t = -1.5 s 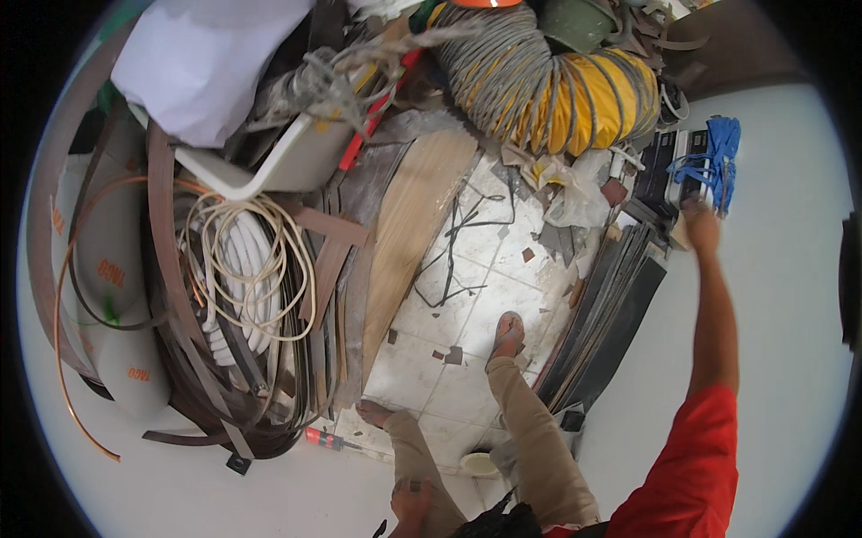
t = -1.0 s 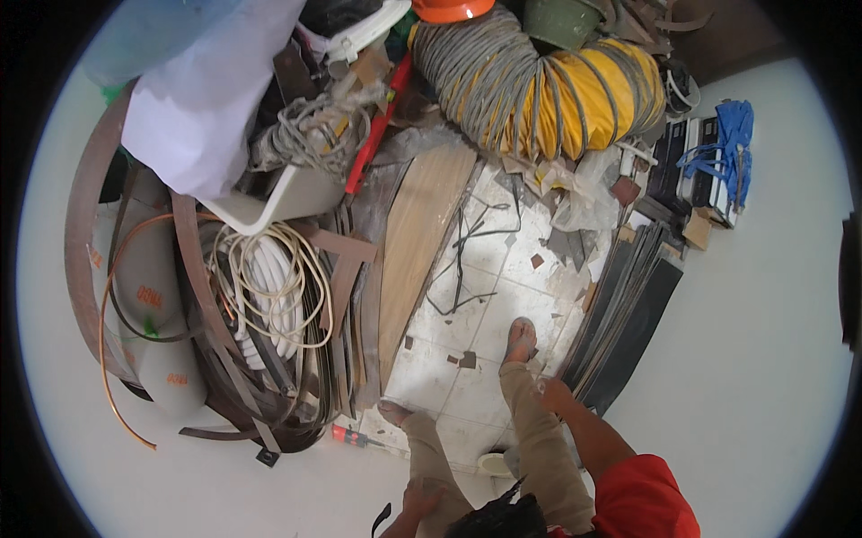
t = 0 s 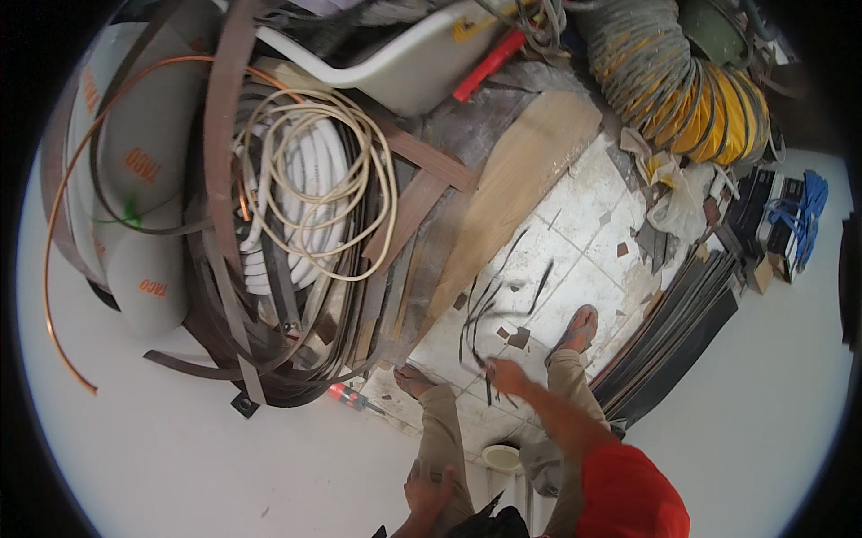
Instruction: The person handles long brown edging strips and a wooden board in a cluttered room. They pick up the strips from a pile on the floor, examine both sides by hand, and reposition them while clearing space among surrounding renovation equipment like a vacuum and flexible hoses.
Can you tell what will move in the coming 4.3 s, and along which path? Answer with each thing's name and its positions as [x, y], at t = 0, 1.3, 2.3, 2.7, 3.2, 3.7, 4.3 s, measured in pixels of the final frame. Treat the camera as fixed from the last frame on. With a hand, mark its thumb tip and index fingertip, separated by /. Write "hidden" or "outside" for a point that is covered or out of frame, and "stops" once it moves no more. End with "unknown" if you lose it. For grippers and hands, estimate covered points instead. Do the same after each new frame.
brown edging strips: [426, 186] [426, 186] [426, 186] [432, 205] [426, 208] [459, 303] [583, 399]
left hand: [452, 470]/[425, 460] [458, 474]/[431, 453] [440, 478]/[418, 468] [443, 477]/[424, 469] [450, 477]/[430, 470] [455, 474]/[436, 468] [444, 421]/[469, 404]

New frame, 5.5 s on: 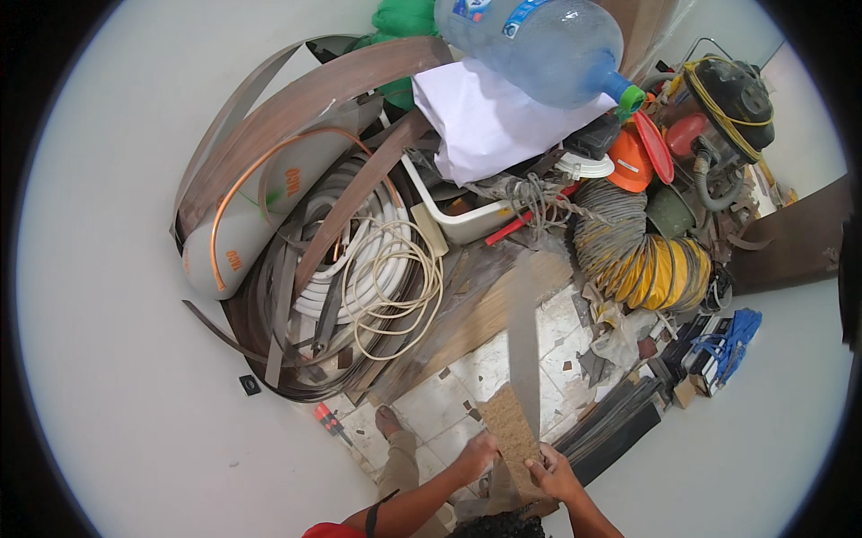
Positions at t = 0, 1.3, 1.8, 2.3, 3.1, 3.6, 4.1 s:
brown edging strips: [517, 430] [475, 417] [495, 419] [747, 312] hidden hidden hidden
left hand: [500, 438]/[507, 427] [448, 424]/[464, 416] [457, 457]/[456, 447] [404, 498]/[391, 490] [405, 493]/[387, 484] [394, 491]/[376, 474] [394, 488]/[374, 472]
right hand: [527, 462]/[527, 448] [502, 461]/[501, 451] [535, 447]/[531, 431] [792, 300]/[786, 276] [581, 466]/[582, 457] [547, 480]/[552, 477] [514, 444]/[520, 445]

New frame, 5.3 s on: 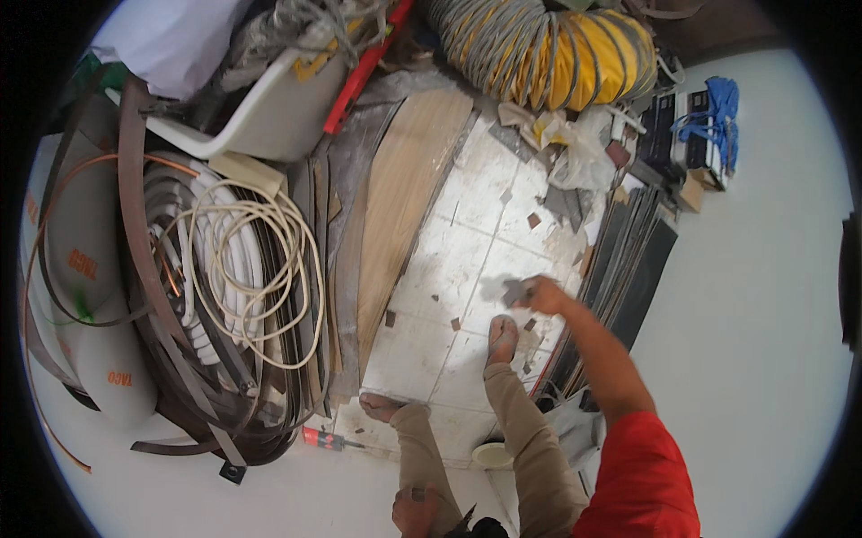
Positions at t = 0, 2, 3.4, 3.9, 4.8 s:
light wooden boards: [404, 195] [404, 195] [404, 195] [404, 195] [423, 253]
left hand: [435, 488]/[411, 488] [431, 499]/[416, 493] [437, 503]/[422, 504] [450, 502]/[434, 500] [433, 503]/[418, 502]
right hand: [519, 299]/[522, 289] [376, 361]/[389, 355] [372, 404]/[367, 400] [419, 410]/[419, 404] [417, 290]/[418, 285]

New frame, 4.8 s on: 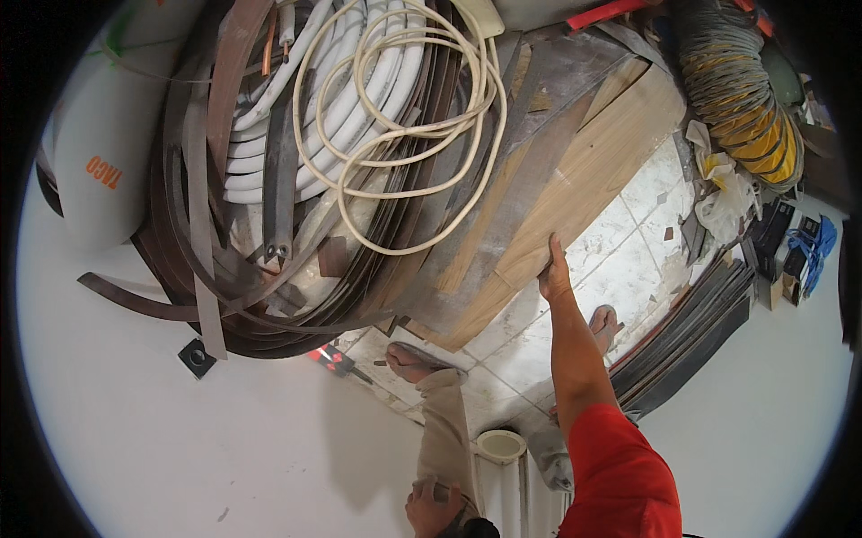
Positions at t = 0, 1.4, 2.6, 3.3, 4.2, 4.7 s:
light wooden boards: [572, 202] [599, 244] [612, 232] [612, 232] [617, 201] [592, 228]
crumpled grey bag: [551, 457] [551, 457] [592, 440] stops
left hand: [460, 488]/[438, 480] [460, 487]/[434, 481] [592, 440]/[566, 398] [594, 298]/[546, 251] [618, 217]/[591, 191] [584, 270]/[564, 262]
right hand: [556, 236]/[542, 232] [547, 352]/[562, 345] [584, 455]/[581, 455] [646, 469]/[638, 471] [636, 219]/[639, 227] [611, 280]/[617, 280]

